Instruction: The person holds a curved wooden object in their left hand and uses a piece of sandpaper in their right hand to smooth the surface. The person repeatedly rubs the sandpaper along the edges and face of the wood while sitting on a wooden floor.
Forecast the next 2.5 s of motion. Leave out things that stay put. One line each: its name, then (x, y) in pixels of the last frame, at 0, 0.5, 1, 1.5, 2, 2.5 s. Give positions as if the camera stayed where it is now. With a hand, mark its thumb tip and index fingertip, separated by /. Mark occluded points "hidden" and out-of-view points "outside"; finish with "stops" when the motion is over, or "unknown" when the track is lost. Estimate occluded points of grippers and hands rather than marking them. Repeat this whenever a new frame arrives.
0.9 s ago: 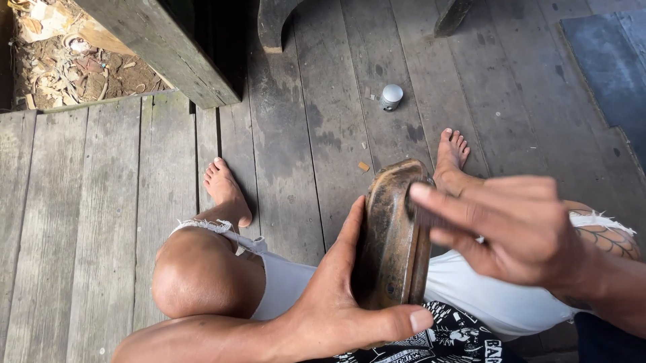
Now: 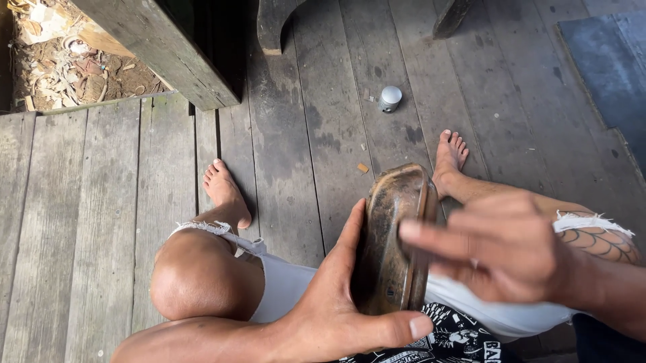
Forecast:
folded dark sandpaper: (422, 252) (422, 223) (425, 212) (425, 215) (420, 245) (422, 264)
right hand: (430, 263)/(410, 227) (428, 246)/(415, 204) (431, 236)/(417, 191) (432, 238)/(416, 196) (428, 257)/(413, 222) (430, 278)/(410, 239)

